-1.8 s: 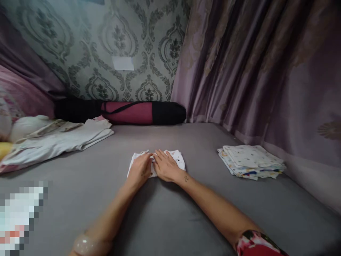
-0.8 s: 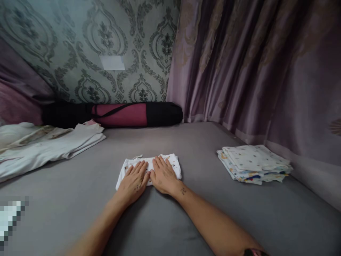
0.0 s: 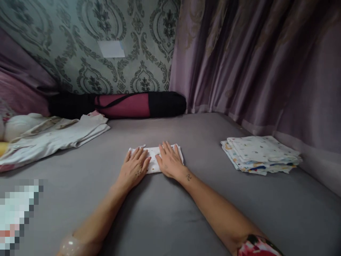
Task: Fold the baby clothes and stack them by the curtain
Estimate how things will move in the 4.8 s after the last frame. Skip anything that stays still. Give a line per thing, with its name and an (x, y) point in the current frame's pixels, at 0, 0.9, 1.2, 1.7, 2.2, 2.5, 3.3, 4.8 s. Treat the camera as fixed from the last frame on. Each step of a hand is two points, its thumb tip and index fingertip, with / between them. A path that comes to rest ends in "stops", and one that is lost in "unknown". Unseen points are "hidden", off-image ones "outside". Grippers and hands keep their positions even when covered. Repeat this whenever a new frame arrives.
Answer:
white baby garment with small colorful print: (154, 159) (154, 159) (154, 159) (154, 159) (153, 158) (152, 159) (208, 154) (262, 147)
left hand: (149, 159)/(148, 152) (142, 156)/(139, 149) (142, 155)/(139, 148) (139, 152)/(138, 150) (136, 153)/(134, 146) (135, 154)/(132, 154) (186, 142)/(180, 141) (251, 159)/(259, 156)
right hand: (157, 155)/(160, 145) (166, 151)/(171, 144) (165, 151)/(171, 144) (170, 148)/(170, 149) (171, 148)/(169, 146) (172, 150)/(171, 146) (240, 145)/(236, 145) (286, 144)/(285, 141)

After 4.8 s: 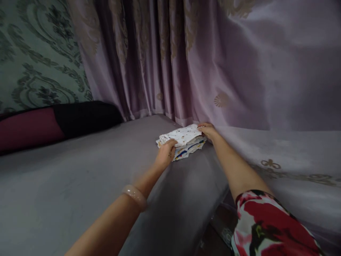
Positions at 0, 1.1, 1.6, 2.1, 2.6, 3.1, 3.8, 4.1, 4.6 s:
left hand: (174, 148)/(179, 143) (161, 155)/(158, 144) (91, 163)/(86, 161) (89, 163)/(83, 161) (89, 164)/(84, 163) (88, 166)/(86, 161) stops
right hand: (196, 128)/(196, 126) (184, 126)/(185, 125) (179, 127)/(178, 125) (167, 132)/(166, 133) (163, 137)/(164, 132) (163, 137)/(163, 135) (184, 126)/(188, 128) (171, 129)/(178, 126) (164, 133)/(168, 127)

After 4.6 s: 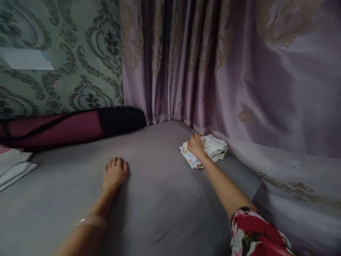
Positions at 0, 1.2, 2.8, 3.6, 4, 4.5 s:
plain white long-sleeved baby shirt: (13, 167) (13, 167) outside (2, 178) (64, 176) (91, 164)
left hand: (126, 163)/(123, 160) (104, 163)/(108, 160) outside (59, 154)/(62, 155) (102, 148)/(104, 149) (98, 131)/(101, 135)
right hand: (189, 142)/(191, 135) (115, 175)/(119, 165) (115, 175)/(119, 164) (115, 175)/(118, 166) (95, 188)/(99, 180) (99, 179)/(97, 183)

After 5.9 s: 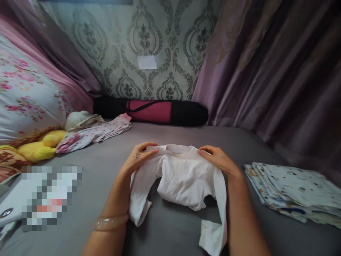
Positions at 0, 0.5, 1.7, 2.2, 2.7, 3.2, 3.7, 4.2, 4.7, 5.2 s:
plain white long-sleeved baby shirt: (181, 178) (183, 177) (137, 180) (162, 140) (152, 144) (167, 147) hidden hidden (164, 203) (163, 181)
left hand: (159, 151)/(158, 147) (157, 148)/(156, 150) (112, 91)/(113, 93) unknown
right hand: (199, 152)/(198, 153) (197, 151)/(198, 158) (216, 96)/(216, 102) (211, 97)/(211, 103) (209, 96)/(210, 104) (223, 93)/(217, 103) (328, 110)/(268, 105) (233, 132)/(224, 133) (191, 153)/(190, 153) (186, 144)/(186, 145)

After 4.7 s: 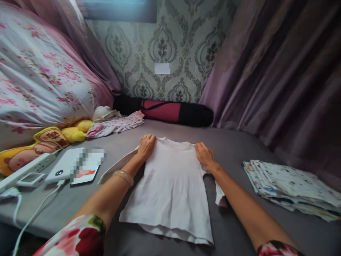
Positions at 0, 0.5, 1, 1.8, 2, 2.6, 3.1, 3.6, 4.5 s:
plain white long-sleeved baby shirt: (172, 183) (170, 169) (171, 162) (171, 162) (171, 162) (169, 159) stops
left hand: (154, 141)/(156, 141) (156, 134)/(157, 135) (158, 133)/(158, 134) (163, 133)/(162, 134) (167, 135)/(167, 133) (196, 149)/(198, 147) (198, 150)/(198, 146) (202, 152)/(199, 146) (197, 154)/(197, 145)
right hand: (196, 147)/(195, 148) (191, 140)/(191, 141) (190, 137)/(190, 139) (184, 136)/(185, 135) (200, 136)/(200, 137) (214, 172)/(208, 167) (230, 157)/(232, 156) (235, 161)/(227, 156) (195, 144)/(195, 143)

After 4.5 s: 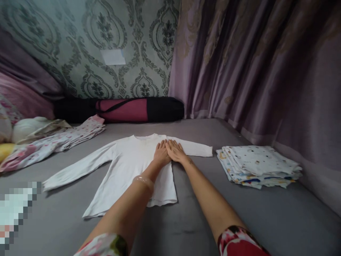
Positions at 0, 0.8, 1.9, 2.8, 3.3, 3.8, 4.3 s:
plain white long-sleeved baby shirt: (135, 169) (135, 169) (142, 169) (138, 166) (141, 164) stops
left hand: (171, 152)/(171, 142) (176, 150)/(170, 142) (65, 173)/(69, 169) (58, 160)/(64, 158) (56, 163)/(63, 162) (99, 149)/(103, 148) (92, 155)/(89, 152)
right hand: (166, 143)/(168, 140) (195, 150)/(198, 144) unknown

